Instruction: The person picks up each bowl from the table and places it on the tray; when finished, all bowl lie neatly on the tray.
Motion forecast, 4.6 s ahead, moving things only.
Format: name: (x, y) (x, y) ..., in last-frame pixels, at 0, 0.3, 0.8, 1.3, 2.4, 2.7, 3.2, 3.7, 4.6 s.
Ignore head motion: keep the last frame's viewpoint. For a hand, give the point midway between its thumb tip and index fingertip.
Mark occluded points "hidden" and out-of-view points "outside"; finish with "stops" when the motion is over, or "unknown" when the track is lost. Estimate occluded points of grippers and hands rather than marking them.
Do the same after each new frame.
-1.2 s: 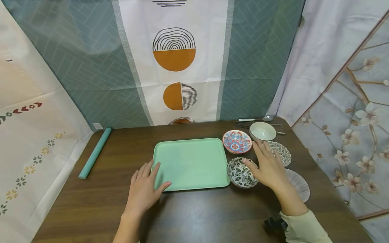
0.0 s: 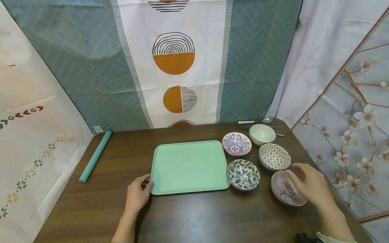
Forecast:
purple striped bowl: (290, 188) (290, 188) (290, 188) (290, 189) (242, 172) (233, 166) (222, 157) (210, 152) (178, 150)
right hand: (289, 168) (295, 175) (295, 182) (295, 182) (250, 167) (240, 161) (230, 153) (219, 148) (187, 147)

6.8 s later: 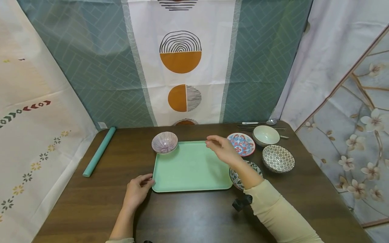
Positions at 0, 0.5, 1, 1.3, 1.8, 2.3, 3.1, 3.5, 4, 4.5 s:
diamond-patterned bowl: (278, 159) (278, 159) (278, 159) (278, 159) (278, 159) (278, 159) (278, 160) (279, 157) (271, 151) (252, 148)
right hand: (205, 141) (221, 141) (240, 143) (252, 145) (277, 147) (292, 151) (289, 159) (290, 156) (282, 148) (262, 143)

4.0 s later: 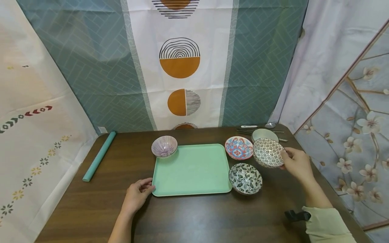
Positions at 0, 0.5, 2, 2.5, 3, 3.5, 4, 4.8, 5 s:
diamond-patterned bowl: (269, 153) (251, 151) (194, 165) (178, 172) (167, 176) (164, 177) stops
right hand: (280, 150) (260, 146) (202, 161) (187, 166) (175, 169) (174, 172) (190, 161) (248, 136) (258, 134)

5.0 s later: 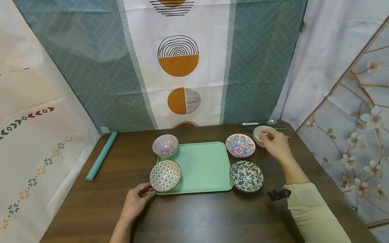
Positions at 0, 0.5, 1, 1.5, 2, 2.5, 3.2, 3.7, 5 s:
white bowl with dark rim: (266, 136) (266, 136) (266, 136) (268, 137) (261, 127) (243, 127) (216, 138) (201, 143) (189, 155)
right hand: (259, 132) (277, 135) (276, 139) (280, 138) (273, 128) (254, 126) (225, 134) (210, 138) (197, 154)

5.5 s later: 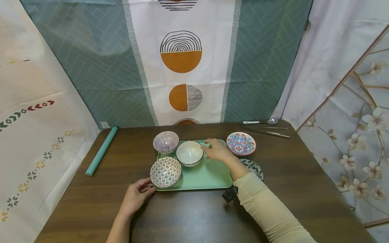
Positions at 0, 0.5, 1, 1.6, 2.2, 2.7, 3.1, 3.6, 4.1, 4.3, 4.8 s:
red and blue patterned bowl: (241, 144) (241, 144) (241, 144) (241, 144) (241, 144) (241, 139) (237, 136) (226, 133) (218, 140) stops
right hand: (200, 144) (220, 132) (242, 129) (254, 136) (250, 142) (250, 137) (246, 134) (235, 130) (226, 136) (224, 138) (229, 140)

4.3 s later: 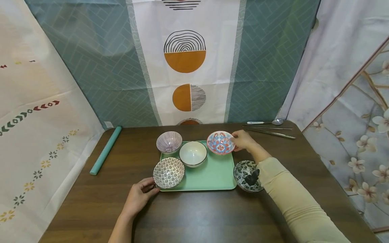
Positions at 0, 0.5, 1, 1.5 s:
right hand: (228, 139) (233, 140) (250, 151) (252, 160)

